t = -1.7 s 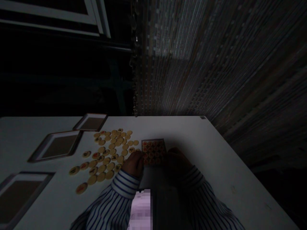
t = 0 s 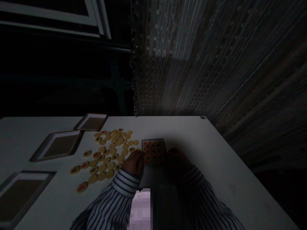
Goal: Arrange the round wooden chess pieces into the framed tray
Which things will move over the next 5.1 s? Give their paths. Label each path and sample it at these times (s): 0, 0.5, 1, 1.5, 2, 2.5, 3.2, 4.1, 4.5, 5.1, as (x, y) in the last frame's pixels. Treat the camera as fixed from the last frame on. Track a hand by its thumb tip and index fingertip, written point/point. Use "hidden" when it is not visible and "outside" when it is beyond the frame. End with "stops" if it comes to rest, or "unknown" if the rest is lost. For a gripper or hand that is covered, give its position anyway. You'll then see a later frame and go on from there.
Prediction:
round wooden chess piece with dark character: hidden hidden hidden hidden hidden hidden (135, 150) (143, 150) (147, 151) (150, 154)
left hand: (141, 158)/(145, 154) (140, 156)/(142, 152) (126, 147)/(127, 143) (132, 155)/(132, 148) (132, 155)/(133, 149) (132, 155)/(133, 149) (132, 153)/(134, 148) (140, 150)/(141, 147) (144, 150)/(145, 147) (149, 155)/(148, 152)
right hand: (165, 161)/(163, 157) (167, 157)/(165, 152) (172, 150)/(169, 149) (160, 150)/(158, 147) (141, 149)/(140, 148) (140, 148)/(139, 147) (139, 151)/(140, 146) (157, 149)/(156, 145) (163, 150)/(160, 147) (159, 153)/(156, 152)

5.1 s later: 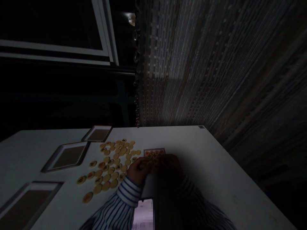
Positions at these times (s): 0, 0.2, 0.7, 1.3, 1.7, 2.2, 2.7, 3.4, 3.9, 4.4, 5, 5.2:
left hand: (151, 164)/(150, 161) (150, 163)/(150, 161) (151, 164)/(153, 160) (148, 162)/(149, 160) (142, 161)/(144, 158) (144, 165)/(146, 159) (145, 165)/(147, 160) stops
right hand: (160, 162)/(158, 161) (158, 164)/(156, 163) (156, 166)/(154, 164) (157, 165)/(156, 165) (163, 162)/(160, 162) (162, 165)/(161, 162) (160, 168)/(161, 161) stops

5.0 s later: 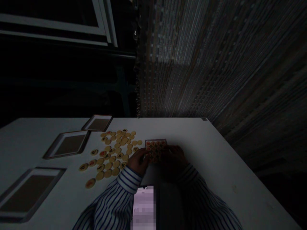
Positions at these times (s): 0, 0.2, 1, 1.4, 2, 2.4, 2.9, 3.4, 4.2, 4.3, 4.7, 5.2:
left hand: (148, 156)/(149, 152) (148, 156)/(149, 152) (148, 156)/(149, 151) (148, 156)/(149, 151) (148, 155)/(149, 151) (148, 155)/(150, 152) (145, 162)/(147, 160) (120, 160)/(122, 157) (125, 168)/(123, 160) stops
right hand: (162, 160)/(162, 155) (162, 159)/(162, 155) (162, 160)/(162, 155) (162, 160)/(162, 155) (163, 157)/(163, 151) (168, 151)/(166, 148) (168, 151)/(166, 149) (165, 150)/(163, 148) (140, 169)/(136, 165) (139, 170)/(136, 166) (140, 171)/(137, 168) (140, 171)/(137, 169)

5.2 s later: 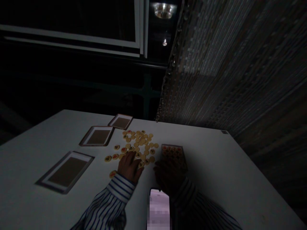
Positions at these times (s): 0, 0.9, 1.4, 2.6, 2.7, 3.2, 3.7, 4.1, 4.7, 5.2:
round wooden chess piece with dark character: (142, 164) (144, 162) (147, 163) (162, 156) (162, 156) (167, 159) hidden hidden hidden hidden
left hand: (141, 166)/(140, 160) (144, 166)/(145, 157) (147, 165)/(147, 157) (163, 159)/(162, 154) (164, 159)/(162, 155) (165, 159)/(165, 156) (164, 160)/(165, 158) (164, 159)/(165, 158) (161, 157)/(162, 157) (161, 157)/(161, 157)
right hand: (157, 174)/(154, 170) (159, 171)/(155, 168) (171, 163)/(168, 161) (178, 159)/(177, 160) (178, 159)/(177, 160) (171, 162)/(170, 161) (168, 165)/(167, 159) (170, 163)/(169, 162) (172, 163)/(172, 160) (171, 164)/(171, 160)

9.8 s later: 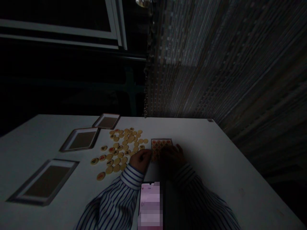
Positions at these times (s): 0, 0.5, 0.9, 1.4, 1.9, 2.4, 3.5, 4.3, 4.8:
left hand: (150, 153)/(151, 153) (150, 153)/(151, 152) (150, 154)/(152, 153) (154, 159)/(155, 154) (152, 164)/(154, 161) (142, 172)/(145, 168) (114, 167)/(119, 161) (114, 167)/(119, 161) (119, 169)/(122, 160)
right hand: (162, 158)/(161, 154) (162, 157)/(161, 154) (163, 155)/(164, 156) (165, 153)/(165, 156) (165, 152)/(165, 156) (164, 153)/(166, 157) (127, 168)/(128, 164) (124, 170)/(125, 167) (124, 164)/(123, 164)

